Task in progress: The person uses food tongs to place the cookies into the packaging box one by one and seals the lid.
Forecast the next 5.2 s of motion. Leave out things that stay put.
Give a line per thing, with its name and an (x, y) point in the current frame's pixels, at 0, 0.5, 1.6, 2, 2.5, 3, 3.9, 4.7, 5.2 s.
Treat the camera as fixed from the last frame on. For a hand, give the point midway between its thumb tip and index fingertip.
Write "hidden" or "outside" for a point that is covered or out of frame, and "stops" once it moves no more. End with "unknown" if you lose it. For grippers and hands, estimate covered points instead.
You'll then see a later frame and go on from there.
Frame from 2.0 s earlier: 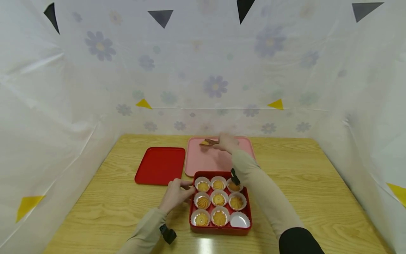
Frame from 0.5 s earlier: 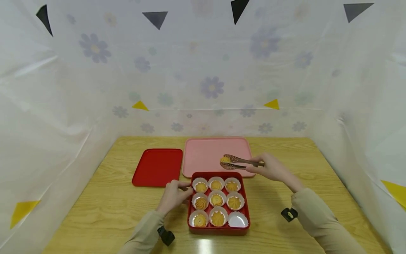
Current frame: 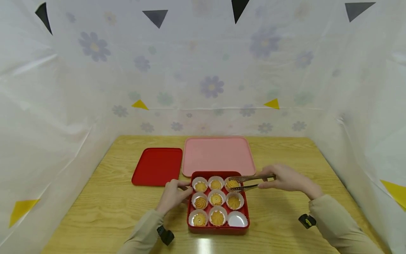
metal food tongs: (252, 182) (253, 190) (251, 201) (248, 202) (247, 203) (246, 204) (248, 189) (257, 168) (265, 168)
golden swirl cookie: (233, 183) (235, 196) (234, 211) (234, 215) (235, 216) (236, 219) stops
right hand: (258, 184) (260, 192) (259, 203) (255, 203) (256, 204) (254, 204) (257, 191) (259, 172) (268, 171)

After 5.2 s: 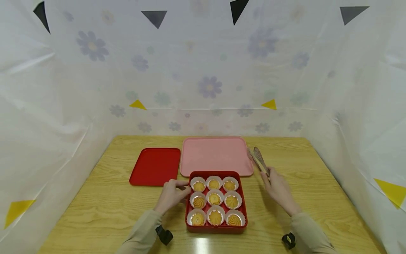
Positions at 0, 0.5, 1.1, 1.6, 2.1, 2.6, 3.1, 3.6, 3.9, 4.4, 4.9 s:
metal food tongs: (263, 167) (271, 171) (273, 176) stops
left hand: (192, 187) (192, 187) (192, 187) (192, 187) (192, 187) (192, 187) (191, 185) (175, 172) (161, 166) (138, 162) (135, 168)
right hand: (266, 171) (275, 177) (277, 182) (276, 185) (276, 185) (275, 185) (273, 177) (268, 168) (267, 167) (261, 170) (256, 174)

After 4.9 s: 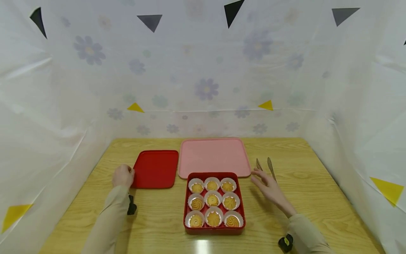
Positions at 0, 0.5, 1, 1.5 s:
red square box lid: (155, 169) (155, 168) (153, 167) (161, 156)
left hand: (133, 171) (133, 172) (131, 171) (138, 162)

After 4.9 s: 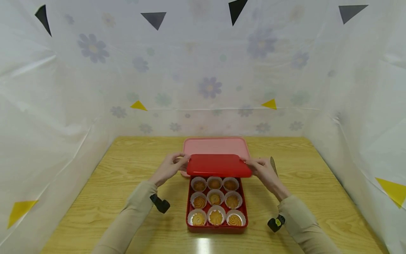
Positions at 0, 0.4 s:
red square box lid: (218, 165) (216, 174)

